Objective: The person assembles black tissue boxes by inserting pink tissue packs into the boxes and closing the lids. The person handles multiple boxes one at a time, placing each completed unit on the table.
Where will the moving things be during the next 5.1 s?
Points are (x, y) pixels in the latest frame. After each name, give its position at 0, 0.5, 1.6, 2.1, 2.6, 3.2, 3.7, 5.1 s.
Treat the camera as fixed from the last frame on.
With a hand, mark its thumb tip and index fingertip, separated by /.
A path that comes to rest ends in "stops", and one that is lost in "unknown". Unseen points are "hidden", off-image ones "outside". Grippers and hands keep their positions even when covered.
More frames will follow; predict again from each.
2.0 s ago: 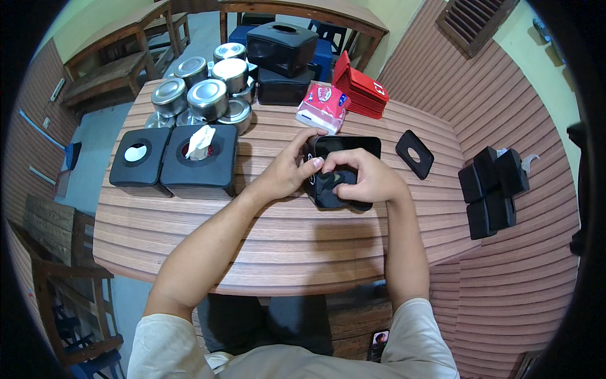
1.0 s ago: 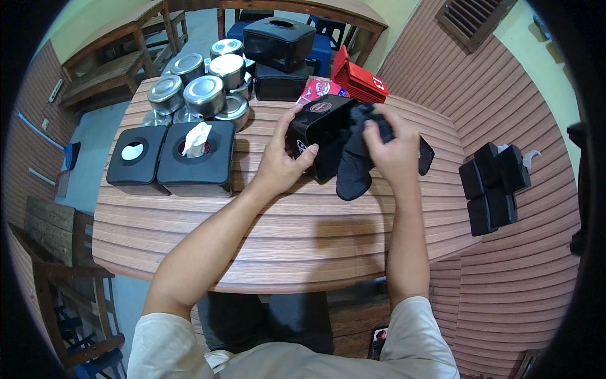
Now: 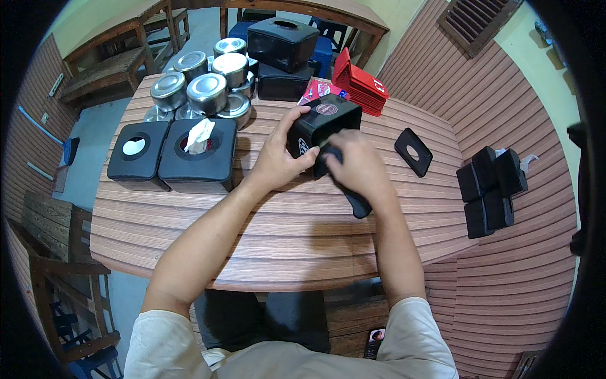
black tissue box with logos: (324, 130) (327, 133) (332, 143) (332, 144) (323, 142) (327, 133) (310, 120) (324, 130)
dark cloth with green patch: (343, 182) (342, 184) (341, 186) (338, 189) (353, 172) (353, 171) (334, 185) (315, 184)
left hand: (318, 156)/(311, 111) (313, 150)/(304, 109) (320, 153)/(311, 119) (316, 150)/(309, 117) (309, 140)/(303, 114) (315, 152)/(289, 100) (313, 151)/(273, 96) (310, 155)/(293, 97)
right hand: (330, 157)/(333, 145) (332, 183)/(323, 170) (331, 164)/(337, 154) (323, 177)/(322, 171) (353, 143)/(344, 135) (346, 132)/(350, 136) (328, 140)/(336, 155) (311, 174)/(315, 165)

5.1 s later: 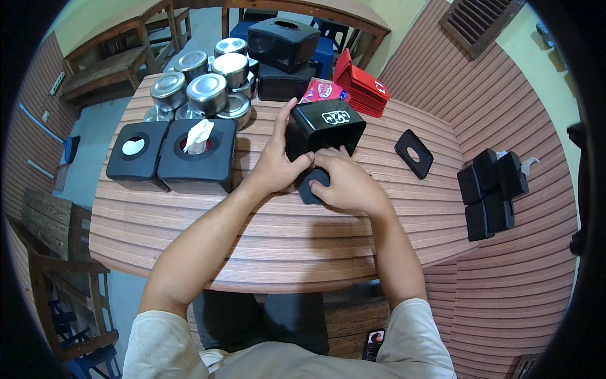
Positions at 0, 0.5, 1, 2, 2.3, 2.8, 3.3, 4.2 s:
dark cloth with green patch: (315, 186) (315, 195) (318, 195) (336, 188) (359, 193) (335, 191) (360, 190) (333, 190)
left hand: (310, 156)/(293, 97) (321, 164)/(304, 104) (321, 162)/(299, 99) (327, 164)/(307, 103) (326, 162)/(305, 101) stops
right hand: (311, 175)/(315, 166) (317, 175)/(325, 173) (317, 179)/(312, 169) (337, 156)/(338, 151) (324, 161)/(321, 144) (319, 179)/(316, 166) (325, 167)/(328, 167) (315, 158)/(305, 150)

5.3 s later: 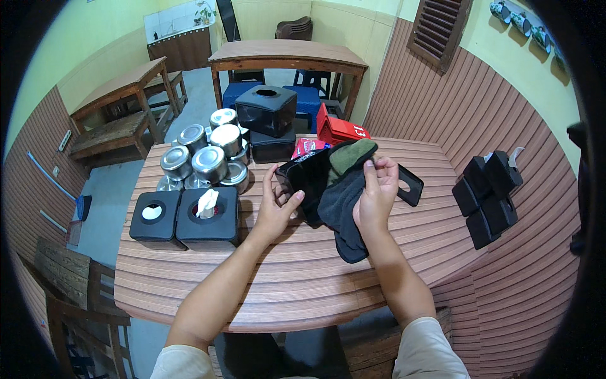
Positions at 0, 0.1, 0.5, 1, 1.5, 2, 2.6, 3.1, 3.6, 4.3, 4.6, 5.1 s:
black tissue box with logos: (309, 182) (309, 185) (311, 185) (313, 187) (300, 186) (304, 194) (309, 186) (304, 189) (313, 192) (314, 199) (313, 200) (320, 194)
dark cloth with green patch: (345, 199) (347, 199) (339, 213) (339, 222) (333, 221) (334, 231) (338, 219) (327, 225) (346, 200) (349, 201) (340, 214) (345, 228)
left hand: (301, 194)/(274, 164) (302, 195)/(276, 165) (310, 208)/(285, 168) (310, 211)/(285, 168) (291, 209)/(276, 164) (297, 213)/(290, 168) (301, 209)/(288, 164) (302, 210)/(285, 161) (314, 212)/(297, 170) (317, 221)/(305, 180) (314, 222)/(302, 177) (316, 221)/(302, 176)
right hand: (365, 163)/(374, 160) (361, 162)/(366, 161) (335, 176)/(339, 157) (337, 190)/(345, 187) (328, 185)/(330, 167) (321, 195)/(315, 161) (341, 184)/(354, 151) (317, 194)/(308, 178) (313, 204)/(300, 181) (307, 210)/(289, 191) (330, 197)/(313, 171) (341, 183)/(339, 163)

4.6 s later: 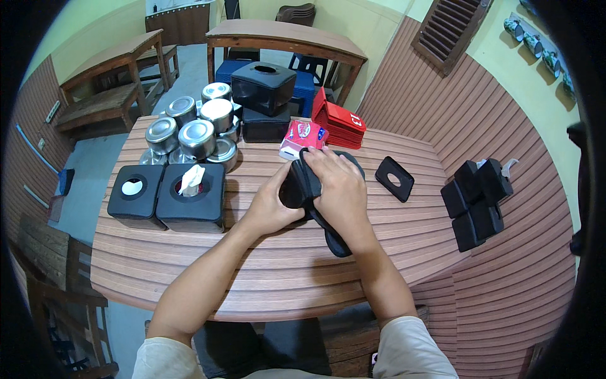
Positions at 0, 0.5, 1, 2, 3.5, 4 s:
black tissue box with logos: (303, 186) (311, 179) (312, 176) (307, 188) (304, 192) (305, 186)
dark cloth with green patch: (331, 203) (334, 218) (331, 222) (330, 210) (344, 190) (332, 220)
left hand: (302, 208)/(294, 161) (305, 207)/(294, 159) (302, 200)/(289, 158) (307, 213)/(293, 161) (310, 218)/(290, 160) (302, 209)/(289, 175)
right hand: (322, 183)/(308, 155) (334, 170)/(334, 149) (331, 181)/(326, 164) (325, 176)/(320, 156) (313, 188)/(298, 169) (328, 176)/(327, 155)

